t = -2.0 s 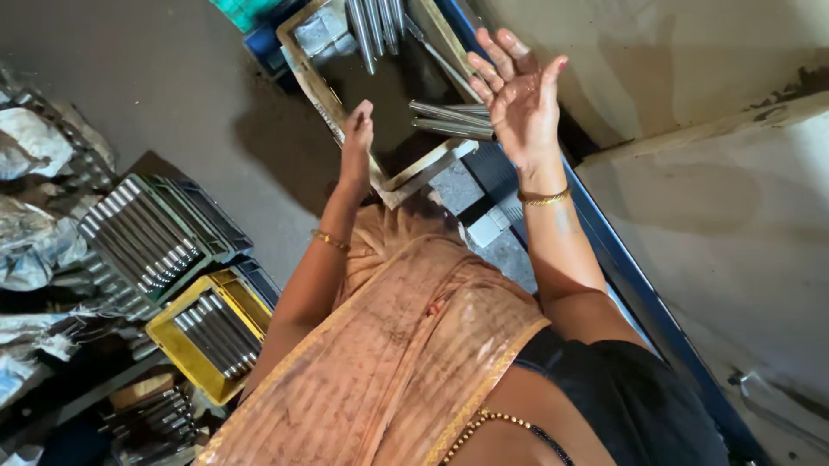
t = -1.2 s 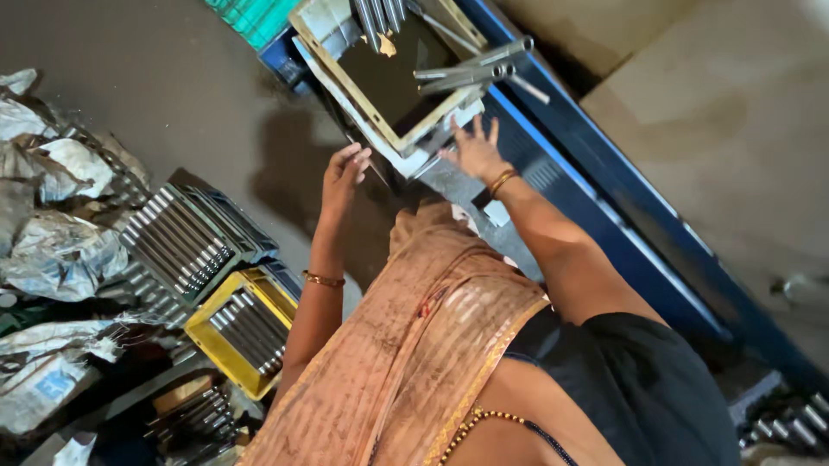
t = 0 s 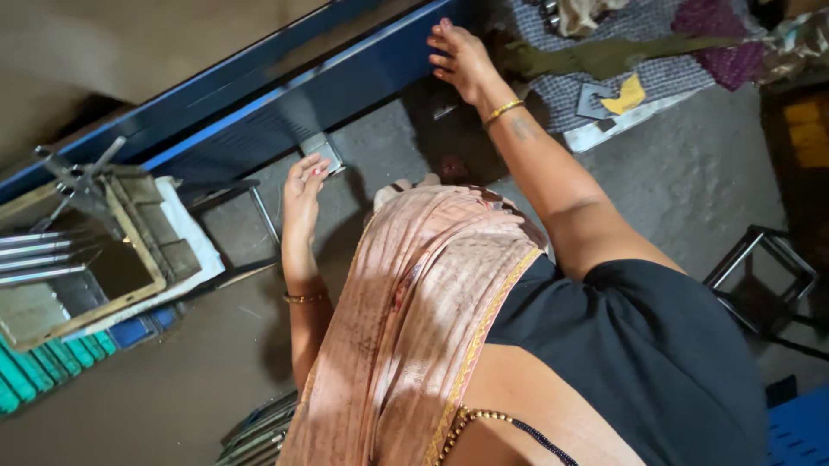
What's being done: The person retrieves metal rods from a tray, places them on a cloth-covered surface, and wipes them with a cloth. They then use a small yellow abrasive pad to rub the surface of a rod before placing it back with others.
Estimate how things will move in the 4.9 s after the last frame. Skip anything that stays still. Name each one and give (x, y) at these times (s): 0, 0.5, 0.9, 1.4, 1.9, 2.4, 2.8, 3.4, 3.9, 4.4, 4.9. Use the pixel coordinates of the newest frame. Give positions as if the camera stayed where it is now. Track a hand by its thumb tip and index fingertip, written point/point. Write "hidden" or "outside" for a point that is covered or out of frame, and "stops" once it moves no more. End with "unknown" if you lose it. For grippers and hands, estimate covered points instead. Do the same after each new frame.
beige sliding machine door with handle: (129, 52) (129, 52) (129, 52) (129, 52) (129, 52) outside outside outside outside outside outside
dirty beige rag: (583, 13) outside outside outside stops
left hand: (319, 169)/(319, 153) (419, 84)/(420, 72) (440, 71)/(441, 58) (378, 35)/(375, 18) outside outside outside outside outside outside outside
right hand: (437, 8)/(423, 20) (543, 28)/outside (548, 14)/outside outside outside outside outside outside outside outside outside

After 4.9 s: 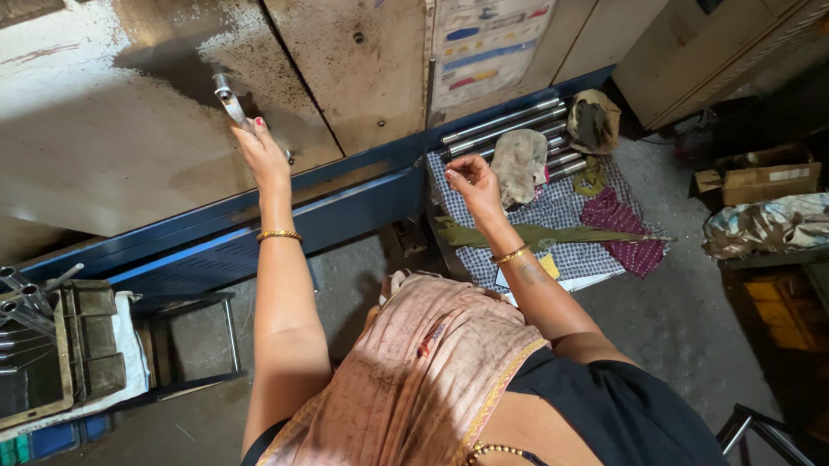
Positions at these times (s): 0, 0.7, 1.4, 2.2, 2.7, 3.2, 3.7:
beige sliding machine door with handle: (155, 113) (156, 112) (156, 112) (153, 113) (126, 112) (102, 55) (106, 32)
left hand: (256, 114)/(234, 105) (255, 110)/(228, 101) (255, 111)/(231, 101) (261, 104)/(233, 99) (251, 88)/(210, 69) (239, 39)/(214, 10) (244, 71)/(233, 36)
right hand: (450, 173)/(454, 167) (453, 169)/(452, 167) (453, 170)/(452, 170) (392, 98)/(390, 98) unknown

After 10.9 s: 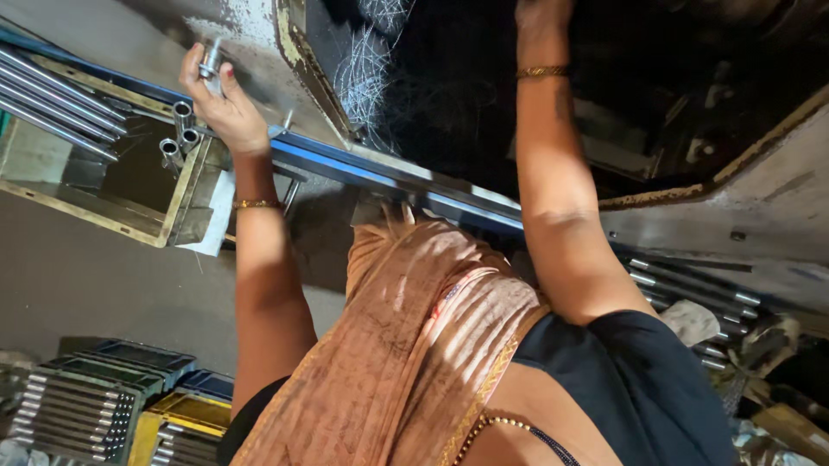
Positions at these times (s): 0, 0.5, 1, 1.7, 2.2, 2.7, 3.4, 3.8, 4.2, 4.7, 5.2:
beige sliding machine door with handle: (175, 52) (165, 54) (172, 66) (226, 82) (270, 102) (299, 115) stops
dirty beige rag: (689, 322) (689, 322) (689, 322) (689, 322) (689, 322) (689, 322) (689, 322) (689, 322) (672, 332) (672, 369) (684, 380)
shiny steel rod: hidden hidden (525, 47) (494, 182) (568, 332) (636, 419) (670, 396) (668, 381) stops
dark steel rod with bright ends: hidden hidden hidden hidden hidden hidden (671, 347) (671, 347) (671, 347) (668, 348) (691, 346)
left hand: (222, 50)/(189, 32) (221, 54)/(188, 36) (226, 46)/(193, 24) (233, 24)/outside unknown

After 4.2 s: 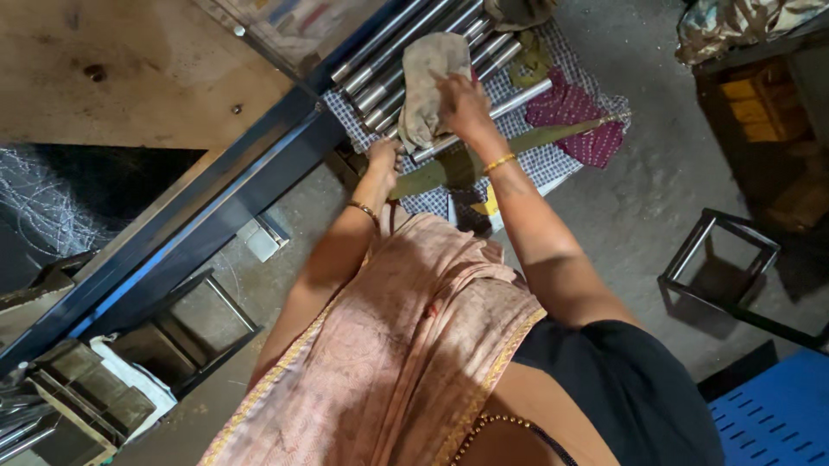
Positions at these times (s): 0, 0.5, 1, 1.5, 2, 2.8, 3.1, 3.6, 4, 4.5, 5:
dirty beige rag: (431, 84) (474, 106) (459, 121) stops
dark steel rod with bright ends: (456, 91) (455, 94) (450, 78) (447, 82) (440, 106) (236, 187) (128, 149) outside outside outside outside
left hand: (407, 127)/(402, 128) (404, 115)/(405, 122) (430, 93)/(426, 86) (426, 107)/(427, 102) (366, 170)/(364, 153) (191, 290)/(180, 270) (43, 358)/(23, 348) outside outside outside outside
right hand: (436, 101)/(430, 69) (498, 110)/(513, 85) (479, 50)/(467, 63) (456, 37)/(446, 47) (418, 118)/(419, 102) (210, 217)/(211, 191) (85, 189)/(82, 150) outside outside outside outside

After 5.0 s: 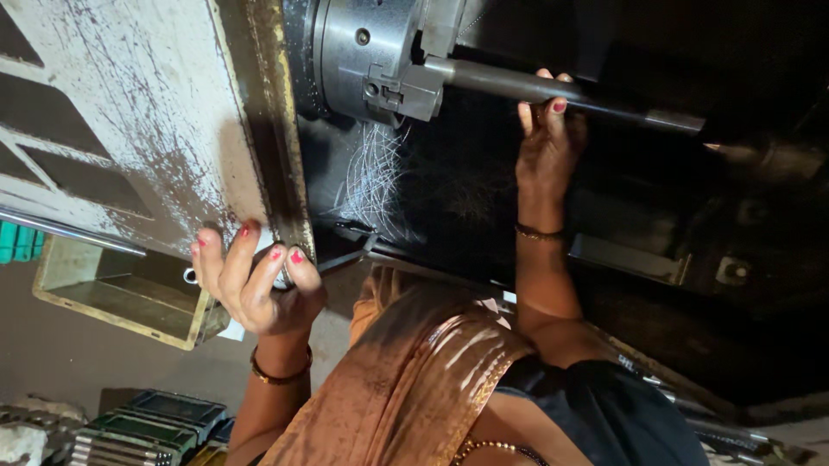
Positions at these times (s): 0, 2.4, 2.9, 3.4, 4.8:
beige sliding machine door with handle: (143, 136) (240, 195) (230, 197) (225, 176) (211, 183)
left hand: (290, 249)/(281, 252) (229, 211)/(222, 185) (226, 215)/(237, 195) (222, 211)/(237, 199) (214, 220)/(232, 209)

